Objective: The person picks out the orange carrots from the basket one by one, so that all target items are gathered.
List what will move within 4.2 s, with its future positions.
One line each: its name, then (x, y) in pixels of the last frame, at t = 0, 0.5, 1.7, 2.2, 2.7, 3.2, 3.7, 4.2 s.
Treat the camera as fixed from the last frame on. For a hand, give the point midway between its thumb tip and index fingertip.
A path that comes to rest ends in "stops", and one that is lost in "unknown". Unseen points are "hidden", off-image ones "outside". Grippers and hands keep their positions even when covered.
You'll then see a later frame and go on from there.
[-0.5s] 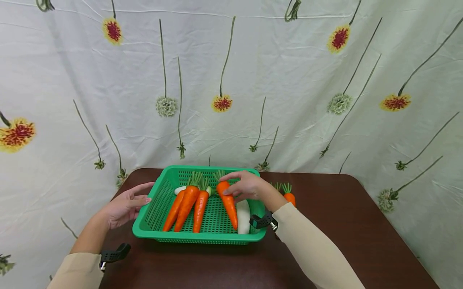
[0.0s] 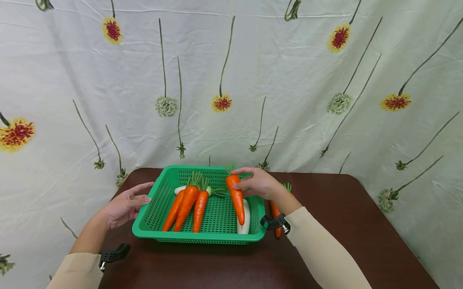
orange carrot: (237, 197) (246, 193) (278, 201) (290, 207) (299, 209) (302, 211) stops
right hand: (223, 180) (235, 175) (270, 183) (282, 187) (289, 192) (293, 194) (292, 197) (291, 199)

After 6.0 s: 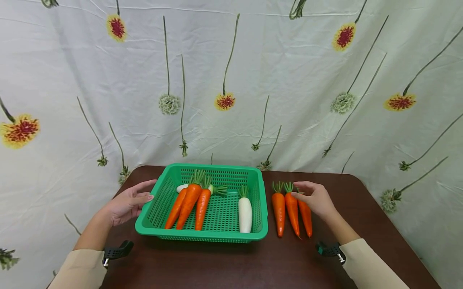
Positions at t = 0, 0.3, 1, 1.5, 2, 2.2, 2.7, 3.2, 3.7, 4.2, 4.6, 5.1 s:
right hand: (282, 189) (270, 188) (243, 188) (224, 187) (203, 188) (196, 188) (188, 186) (184, 184) (183, 186) (182, 189) stops

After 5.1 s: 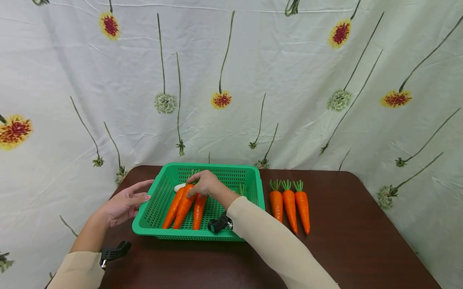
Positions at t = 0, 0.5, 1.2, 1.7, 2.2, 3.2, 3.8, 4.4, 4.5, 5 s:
orange carrot: (184, 204) (185, 201) (192, 197) (197, 195) (203, 191) (227, 185) (252, 188) (273, 187) (275, 187) (295, 187)
right hand: (178, 191) (177, 185) (181, 180) (185, 177) (192, 172) (218, 166) (242, 169) (268, 167) (270, 167) (289, 168)

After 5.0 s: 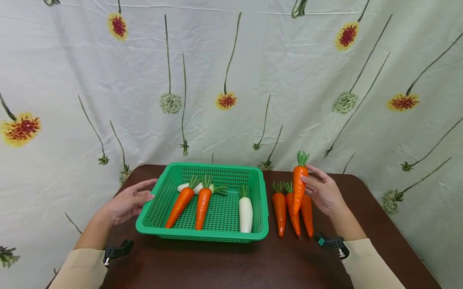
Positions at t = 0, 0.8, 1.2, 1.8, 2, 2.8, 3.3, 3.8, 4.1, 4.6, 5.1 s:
orange carrot: (299, 189) (320, 204) (322, 209) (320, 212) stops
right hand: (293, 170) (310, 184) (310, 190) (307, 195) (307, 196) (307, 197) (309, 198) (308, 198) (308, 196) (305, 186) (286, 183)

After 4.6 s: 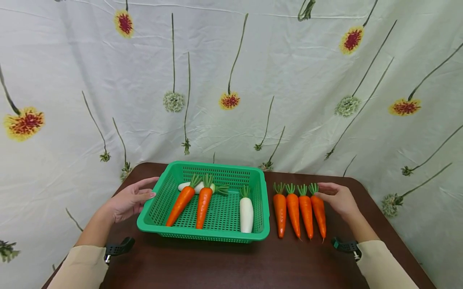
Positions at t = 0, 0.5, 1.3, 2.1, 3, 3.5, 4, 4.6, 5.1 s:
right hand: (306, 188) (287, 184) (247, 182) (215, 177) (196, 180) (195, 188) (193, 192) stops

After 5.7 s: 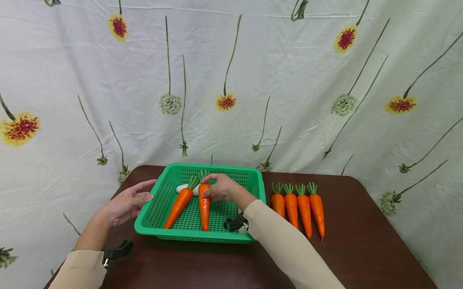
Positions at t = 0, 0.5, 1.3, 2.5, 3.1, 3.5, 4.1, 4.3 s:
orange carrot: (205, 206) (207, 201) (214, 197) (235, 193) (254, 194) (265, 195) (281, 200) (288, 201)
right hand: (192, 190) (194, 183) (200, 178) (225, 174) (244, 174) (256, 175) (272, 179) (278, 181)

